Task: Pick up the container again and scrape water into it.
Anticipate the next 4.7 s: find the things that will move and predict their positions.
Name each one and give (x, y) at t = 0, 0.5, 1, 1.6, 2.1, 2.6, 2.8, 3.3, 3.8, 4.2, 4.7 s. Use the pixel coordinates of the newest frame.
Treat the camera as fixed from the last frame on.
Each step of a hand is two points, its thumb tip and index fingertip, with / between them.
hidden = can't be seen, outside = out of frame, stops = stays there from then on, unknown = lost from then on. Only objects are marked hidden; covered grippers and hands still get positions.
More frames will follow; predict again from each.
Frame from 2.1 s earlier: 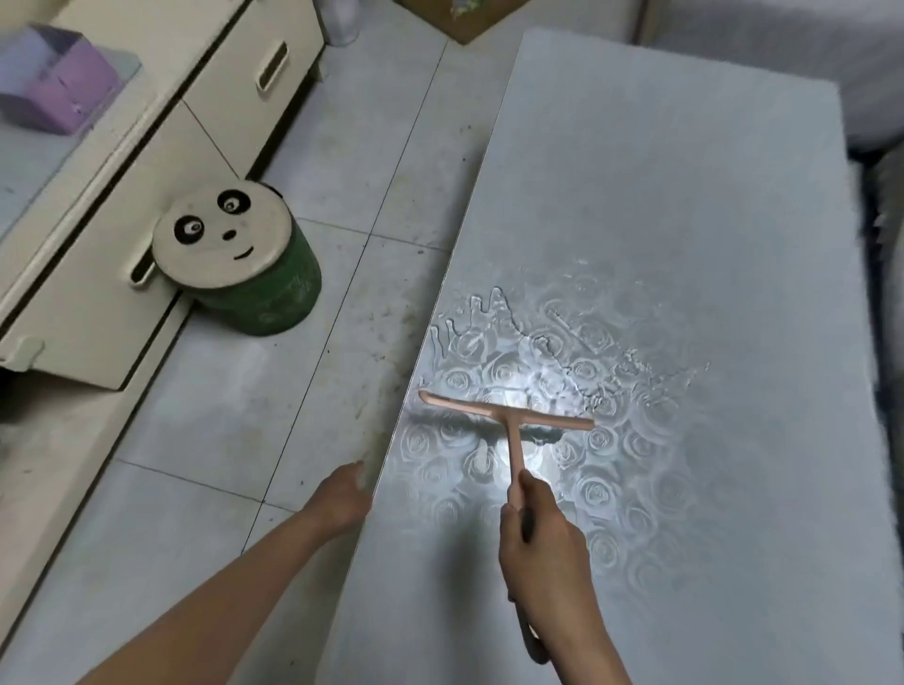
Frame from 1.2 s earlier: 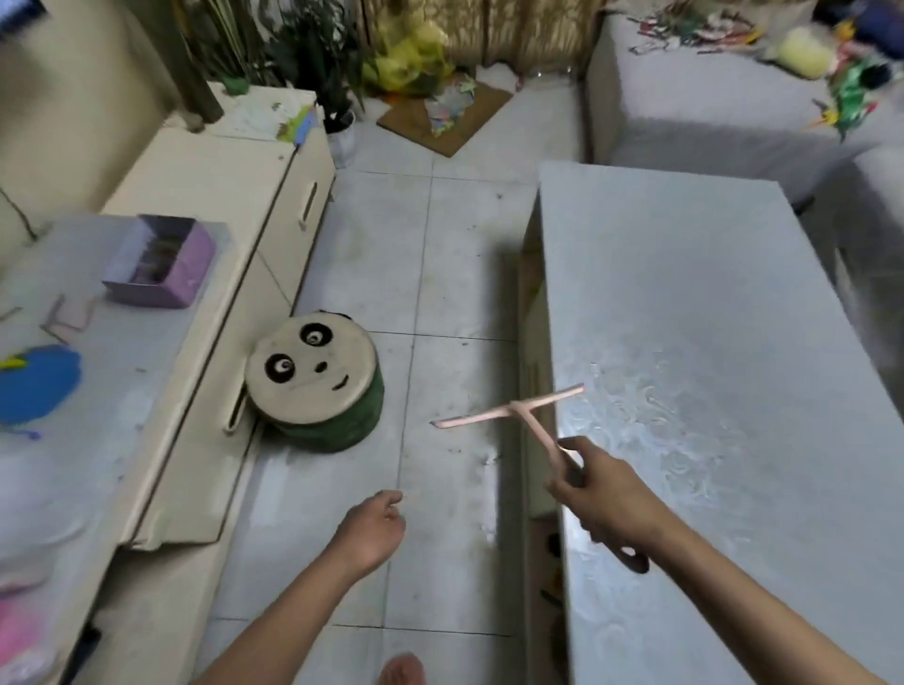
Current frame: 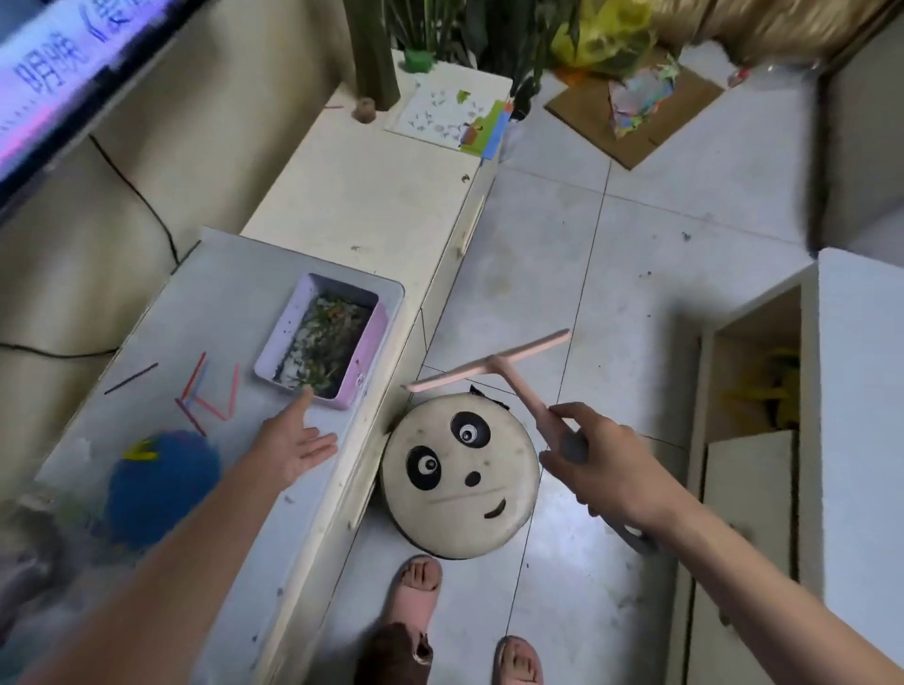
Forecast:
pink squeegee: (523, 390) (480, 386) (559, 445) outside outside outside outside outside outside outside outside
purple rectangular container with food scraps: (322, 340) (323, 339) (354, 370) (607, 515) (757, 629) (752, 623) (754, 623) (759, 628) (756, 616) stops
left hand: (318, 390)/(315, 412) (309, 399)/(319, 389) (336, 439)/(345, 421) (578, 603)/(598, 599) outside outside outside outside outside/(776, 680) outside/(769, 677) outside/(769, 675)
right hand: (548, 452)/(542, 418) (497, 447)/(495, 414) (589, 537)/(582, 496) outside outside outside outside outside outside outside outside

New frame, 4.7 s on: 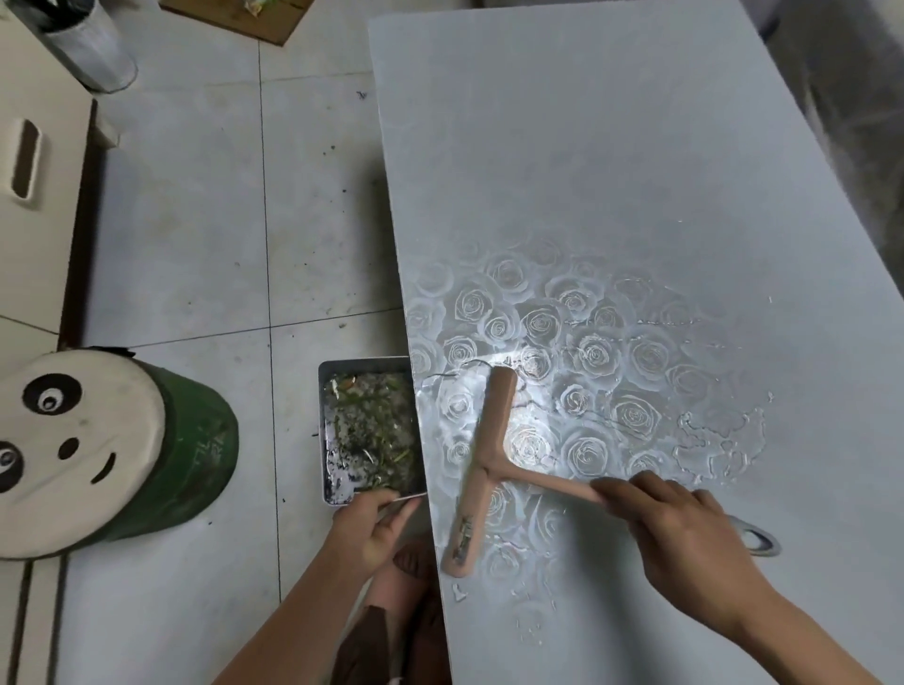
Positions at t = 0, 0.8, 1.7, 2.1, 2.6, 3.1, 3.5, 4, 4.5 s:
pink squeegee: (531, 477) (466, 416) (525, 394) (525, 373) (553, 407) (533, 395) (510, 353) (469, 341) (544, 389)
purple rectangular container with food scraps: (371, 431) (370, 431) (370, 427) (366, 418) (366, 404) (366, 403) (371, 406) (369, 399) (363, 399)
left hand: (402, 497)/(402, 480) (399, 503)/(401, 490) (394, 494)/(384, 463) (386, 483)/(384, 462) (391, 472)/(392, 448) (386, 475)/(386, 455) (392, 474)/(384, 445) (393, 468)/(387, 442) (380, 466)/(377, 441)
right hand: (632, 527)/(585, 489) (563, 422)/(509, 390) (664, 426)/(590, 391) (650, 417)/(592, 374) (650, 443)/(605, 403) (630, 418)/(580, 379) (606, 373)/(553, 339) (567, 360)/(513, 326) (665, 447)/(608, 395)

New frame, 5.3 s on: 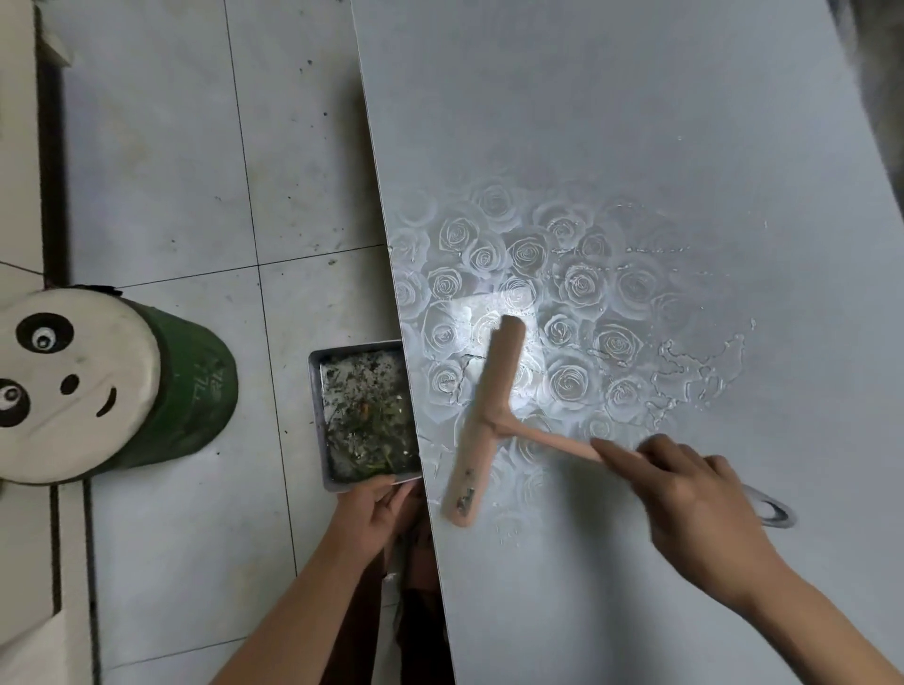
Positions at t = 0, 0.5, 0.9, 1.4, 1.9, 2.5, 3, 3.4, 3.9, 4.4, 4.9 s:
pink squeegee: (534, 435) (465, 415) (486, 426) (470, 408) (567, 488) (496, 454) (502, 405) (658, 395) (733, 480) (831, 483) (741, 392)
purple rectangular container with food scraps: (369, 414) (364, 417) (368, 417) (368, 415) (369, 415) (369, 441) (357, 435) (321, 405) (348, 375) (426, 350) (476, 323)
left hand: (397, 482)/(397, 458) (399, 486)/(409, 476) (396, 484)/(405, 472) (398, 482)/(399, 467) (397, 483)/(398, 457) (400, 512)/(402, 496) (382, 492)/(389, 480) (342, 489)/(345, 463) (353, 472)/(364, 451) (429, 448)/(435, 418) (478, 419)/(481, 389)
right hand: (659, 511)/(607, 450) (555, 454)/(508, 396) (577, 465)/(527, 412) (564, 421)/(506, 378) (715, 563)/(644, 497) (608, 530)/(563, 468) (584, 490)/(556, 433) (759, 467)/(724, 418) (826, 572)/(795, 521) outside (842, 432)/(805, 390)

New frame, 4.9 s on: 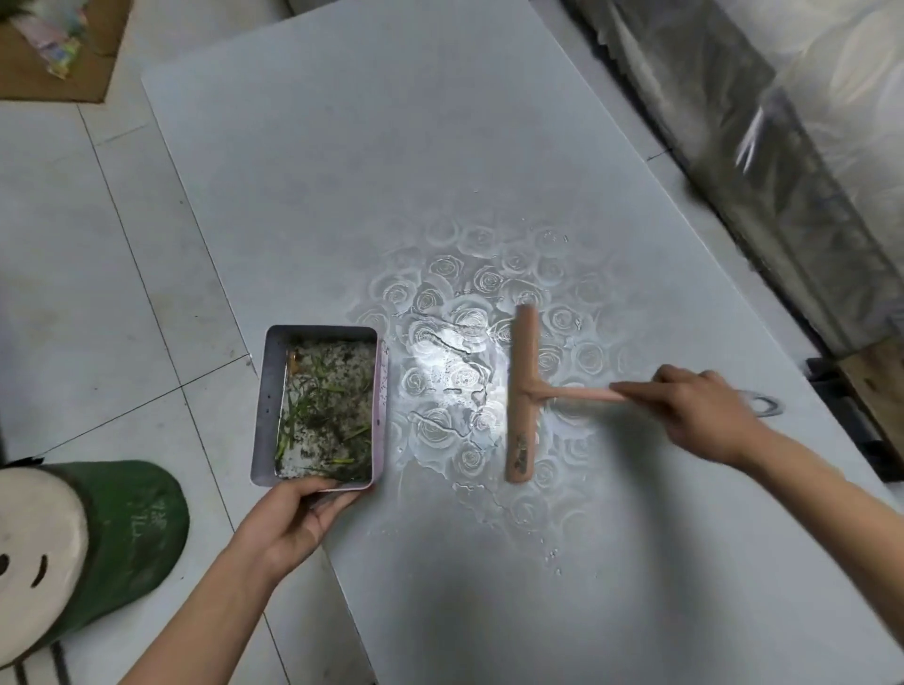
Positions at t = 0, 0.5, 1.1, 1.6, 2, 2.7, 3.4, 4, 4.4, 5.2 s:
pink squeegee: (565, 393) (527, 370) (467, 313) (396, 307) (416, 268) (511, 468) (449, 445) (484, 412) (440, 413) (359, 386)
purple rectangular container with food scraps: (321, 407) (326, 391) (263, 399) (221, 410) (206, 406) (232, 410) (218, 446) (233, 449) (239, 437) (247, 432)
left hand: (336, 492)/(347, 460) (341, 473)/(350, 445) (276, 482)/(289, 458) (241, 490)/(252, 460) (223, 490)/(236, 463) (214, 502)/(239, 468) (234, 524)/(252, 498) (263, 508)/(268, 494) (283, 491)/(285, 476) (287, 480)/(285, 468)
right hand: (645, 404)/(608, 377) (590, 360)/(559, 345) (516, 275)/(494, 272) (433, 331)/(419, 306) (442, 283)/(427, 265) (563, 523)/(558, 513) (511, 472)/(488, 447) (533, 418)/(534, 413) (490, 421)/(488, 415) (392, 367)/(413, 366)

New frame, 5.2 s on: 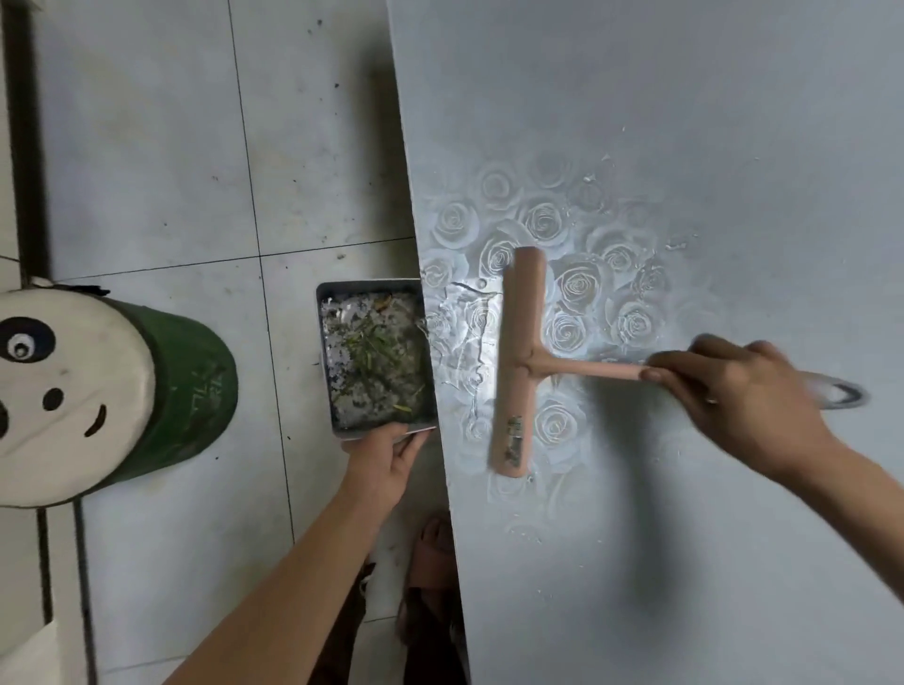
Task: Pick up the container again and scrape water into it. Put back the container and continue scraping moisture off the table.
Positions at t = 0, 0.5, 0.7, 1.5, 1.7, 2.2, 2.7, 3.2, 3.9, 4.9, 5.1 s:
pink squeegee: (573, 367) (509, 352) (539, 343) (505, 341) (490, 343) (477, 315) (539, 293) (475, 269) outside outside outside
purple rectangular container with food scraps: (377, 357) (381, 359) (384, 360) (383, 358) (383, 359) (377, 348) (379, 343) (360, 346) outside outside outside
left hand: (413, 430)/(409, 413) (413, 430)/(398, 407) (416, 432)/(402, 410) (414, 431)/(401, 410) (413, 434)/(408, 411) (405, 420)/(401, 407) (408, 415)/(395, 390) (380, 419)/(368, 392) outside outside outside
right hand: (652, 369)/(656, 369) (581, 340)/(587, 342) (614, 333)/(622, 332) (577, 335)/(582, 335) (565, 332)/(576, 339) (538, 307)/(547, 312) (608, 279)/(632, 300) (544, 283)/(550, 295) (90, 287)/(129, 263) outside outside

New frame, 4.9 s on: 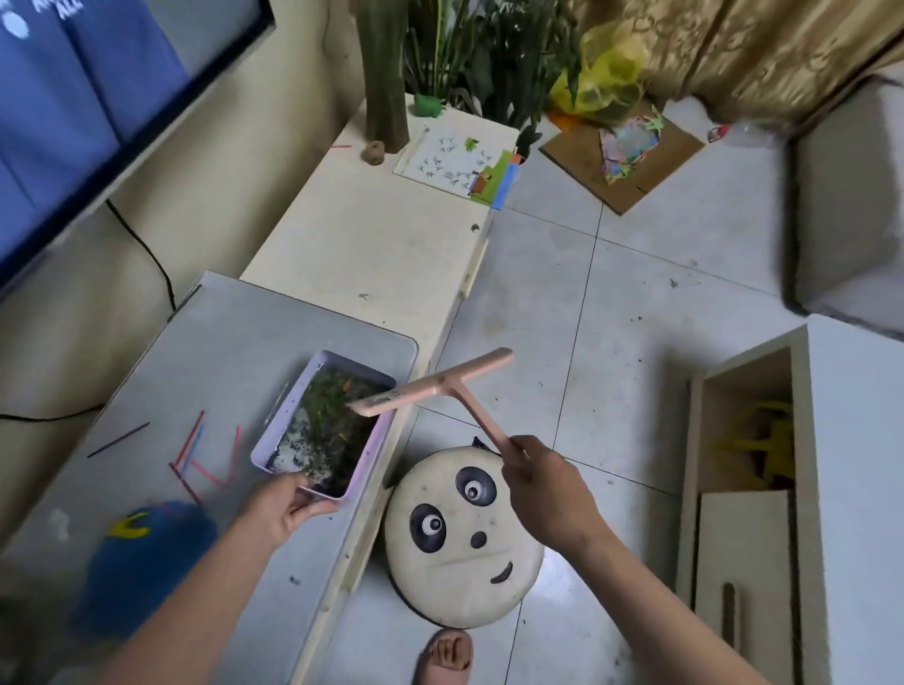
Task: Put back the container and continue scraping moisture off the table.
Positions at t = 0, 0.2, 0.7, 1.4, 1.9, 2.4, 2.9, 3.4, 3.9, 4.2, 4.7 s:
pink squeegee: (473, 407) (458, 396) (480, 398) (829, 430) outside outside outside outside outside outside outside
left hand: (309, 492)/(317, 483) (309, 477)/(317, 472) (299, 471)/(258, 460) (733, 407)/(699, 380) outside/(884, 424) (871, 362)/(852, 361) (819, 318)/(820, 310) (817, 310)/(813, 316) (810, 319)/(812, 316) (808, 321)/(820, 313) (816, 317)/(823, 315)
right hand: (516, 456)/(503, 454) (495, 447)/(487, 442) (521, 456)/(509, 440) (903, 519)/(884, 478) outside outside outside outside outside outside outside

